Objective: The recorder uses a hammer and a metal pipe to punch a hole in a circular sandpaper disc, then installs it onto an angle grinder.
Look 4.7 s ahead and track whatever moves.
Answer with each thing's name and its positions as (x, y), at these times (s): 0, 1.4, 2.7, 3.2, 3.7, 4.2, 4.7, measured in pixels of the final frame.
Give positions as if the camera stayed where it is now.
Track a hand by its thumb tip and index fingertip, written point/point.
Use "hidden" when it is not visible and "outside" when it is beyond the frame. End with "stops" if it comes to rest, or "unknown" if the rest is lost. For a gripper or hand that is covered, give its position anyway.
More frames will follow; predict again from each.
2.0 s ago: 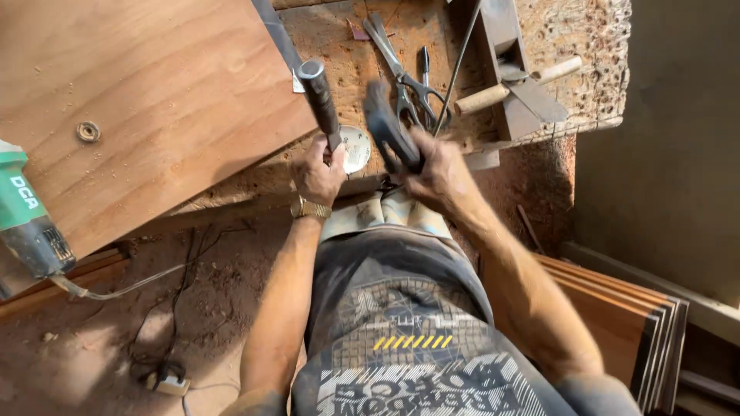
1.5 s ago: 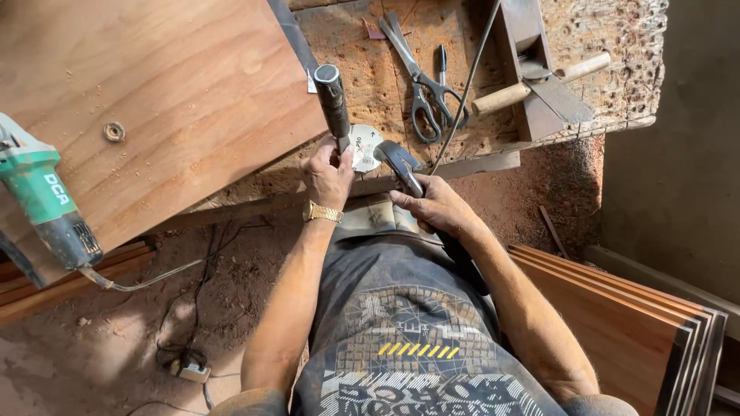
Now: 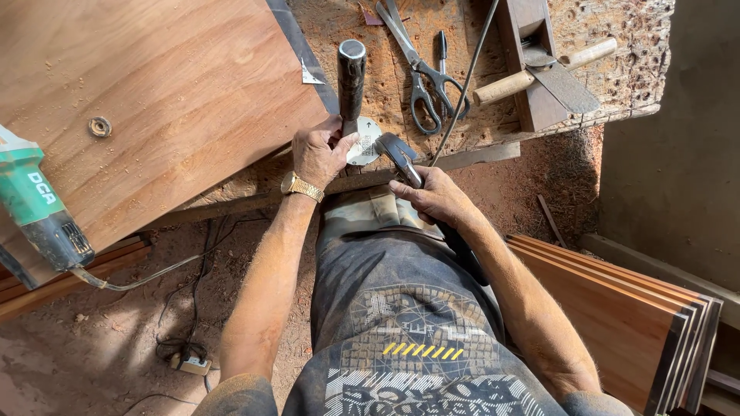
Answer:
claw hammer: (419, 185) (409, 184) (409, 182) (409, 181) (409, 182) (432, 136) (412, 185)
chisel with metal pipe handle: (350, 95) (304, 106) (311, 124) (316, 123) (316, 119) (345, 134) (312, 136)
left hand: (358, 137)/(350, 126) (338, 150)/(331, 155) (342, 151)/(336, 148) (345, 150)/(337, 150) (344, 150)/(338, 148) (346, 152)/(343, 150) (339, 154)/(335, 154)
right hand: (390, 186)/(408, 196) (385, 192)/(401, 198) (386, 190)/(405, 199) (386, 189)/(405, 198) (386, 191)/(408, 198) (423, 157)/(423, 160) (387, 199)/(405, 203)

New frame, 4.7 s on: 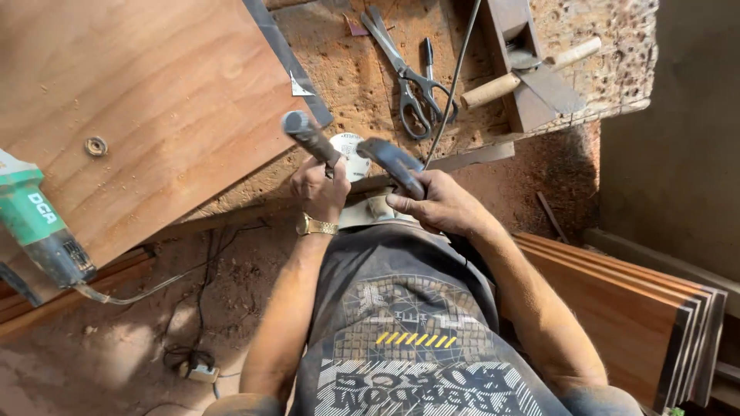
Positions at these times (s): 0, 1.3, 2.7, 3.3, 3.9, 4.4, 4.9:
claw hammer: (413, 187) (406, 192) (397, 124) (406, 197) (406, 196) (407, 195) (416, 157)
chisel with metal pipe handle: (314, 142) (312, 125) (350, 138) (308, 136) (298, 133) (306, 121) (332, 120)
left hand: (341, 158)/(337, 159) (346, 155)/(336, 152) (352, 157)/(358, 134) (345, 157)/(336, 158) (342, 153)/(335, 155) (345, 152)/(337, 154) (344, 155)/(343, 159)
right hand: (389, 201)/(407, 205) (380, 199)/(398, 208) (426, 142)/(434, 136) (385, 206)/(404, 214) (383, 201)/(402, 210) (383, 201)/(403, 211) (406, 187)/(410, 176)

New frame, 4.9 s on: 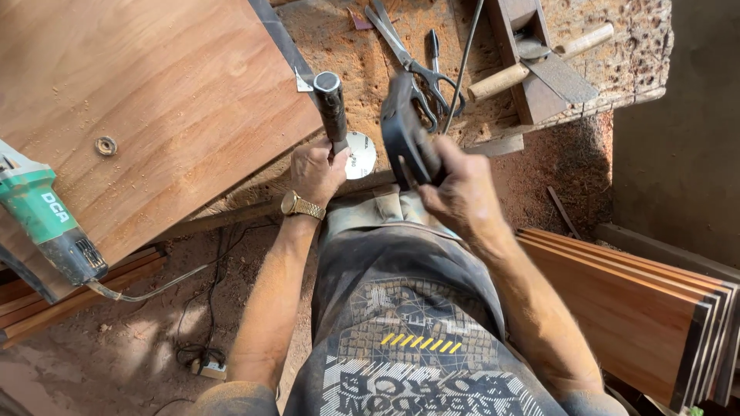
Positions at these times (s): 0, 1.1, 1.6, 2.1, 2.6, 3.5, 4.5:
claw hammer: (416, 150) (407, 191) (412, 186) (404, 191) (399, 189) (398, 189) (412, 136)
chisel with metal pipe handle: (333, 116) (306, 140) (356, 116) (281, 121) (280, 149) (293, 129) (336, 123)
left hand: (346, 151)/(345, 154) (347, 159)/(339, 167) (359, 148)/(355, 132) (328, 153)/(322, 163) (323, 164)/(320, 162) (332, 155)/(325, 156) (341, 157)/(334, 156)
right hand: (407, 181)/(411, 169) (386, 201)/(404, 207) (390, 196)/(409, 206) (384, 201)/(402, 209) (376, 199)/(394, 205) (375, 198)/(396, 208) (417, 146)/(404, 164)

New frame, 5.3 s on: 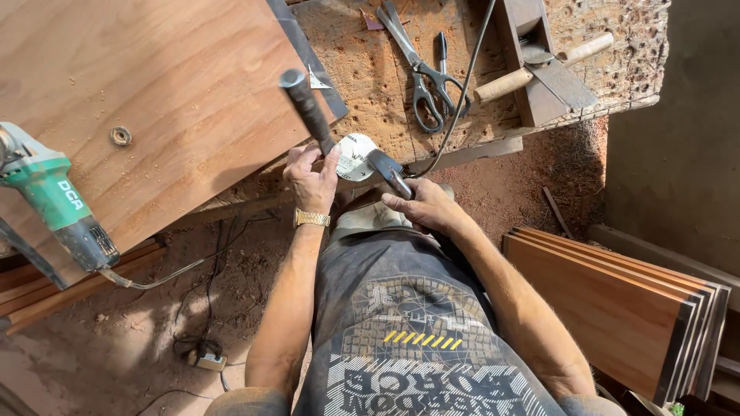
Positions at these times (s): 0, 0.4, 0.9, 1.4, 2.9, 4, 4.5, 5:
claw hammer: (405, 192) (411, 187) (414, 175) (415, 184) (416, 181) (421, 192) (415, 187) (416, 187)
chisel with metal pipe handle: (310, 113) (309, 111) (301, 102) (295, 129) (335, 119) (308, 114) (330, 108) (331, 109)
left hand: (337, 147)/(332, 150) (343, 154)/(337, 162) (340, 141)/(336, 152) (334, 166)/(332, 177) (359, 157)/(353, 153) (349, 155)/(342, 165) (356, 152)/(348, 153) (358, 152)/(347, 151)
right hand: (384, 201)/(401, 209) (387, 194)/(404, 201) (387, 183)/(402, 193) (391, 194)/(397, 201) (392, 186)/(408, 200) (400, 202)/(417, 210) (392, 194)/(408, 204) (392, 192)/(410, 206)

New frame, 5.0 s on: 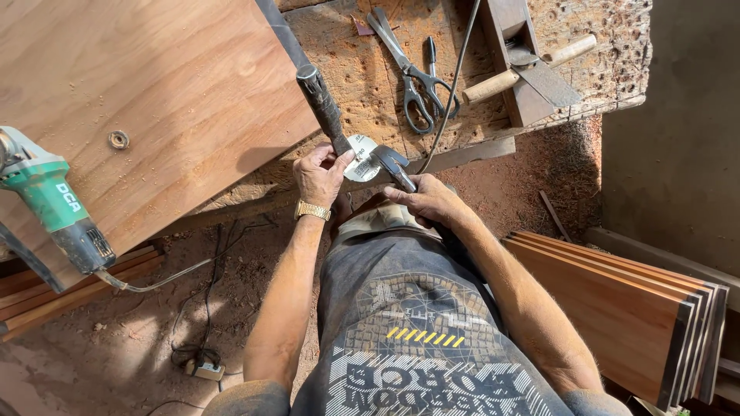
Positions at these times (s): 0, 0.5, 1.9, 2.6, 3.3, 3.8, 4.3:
claw hammer: (408, 186) (409, 186) (488, 190) (614, 57) (603, 80) stops
chisel with metal pipe handle: (325, 111) (333, 109) (328, 81) (497, 79) (482, 15) stops
round sandpaper disc: (360, 157) (360, 157) (360, 157) (360, 157) (361, 159) (351, 183) (179, 218)
left hand: (351, 152)/(341, 151) (353, 150)/(344, 150) (339, 122)/(341, 126) (475, 144)/(470, 142) (374, 188)/(329, 181) (308, 233)/(271, 202) (136, 237)/(143, 223)
right hand: (385, 191)/(403, 204) (386, 191)/(404, 204) (463, 189)/(474, 189) (607, 56)/(621, 42) (409, 165)/(378, 127) (348, 180)/(347, 181) (152, 205)/(160, 199)

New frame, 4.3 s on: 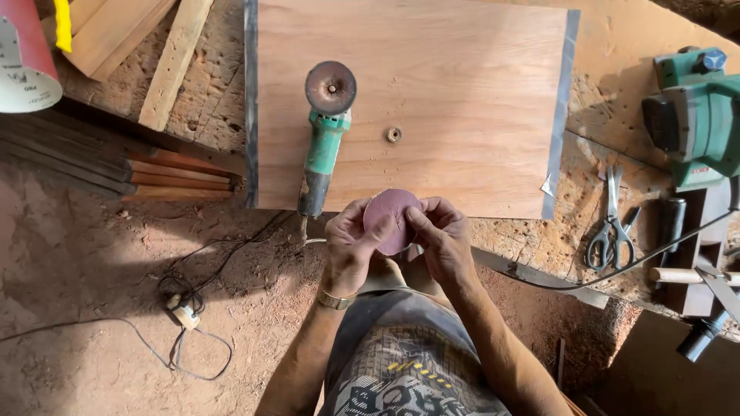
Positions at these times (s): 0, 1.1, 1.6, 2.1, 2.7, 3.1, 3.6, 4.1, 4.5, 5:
round sandpaper disc: (392, 221) (353, 128) (351, 94) stops
left hand: (389, 226)/(386, 214) (335, 128)/(326, 119) (330, 91)/(317, 74) (334, 88)/(320, 80) (336, 75)/(324, 71) (342, 80)/(334, 66) (344, 88)/(337, 65) (343, 82)/(335, 66) (343, 80)/(336, 63) (335, 88)/(333, 70)
right hand: (415, 211)/(414, 208) (358, 131)/(372, 100) (352, 95)/(367, 71) (354, 91)/(370, 70) (353, 86)/(371, 81) (355, 86)/(375, 84) (353, 82)/(375, 71) (357, 88)/(378, 76) (358, 87)/(376, 86) (356, 85)/(373, 80)

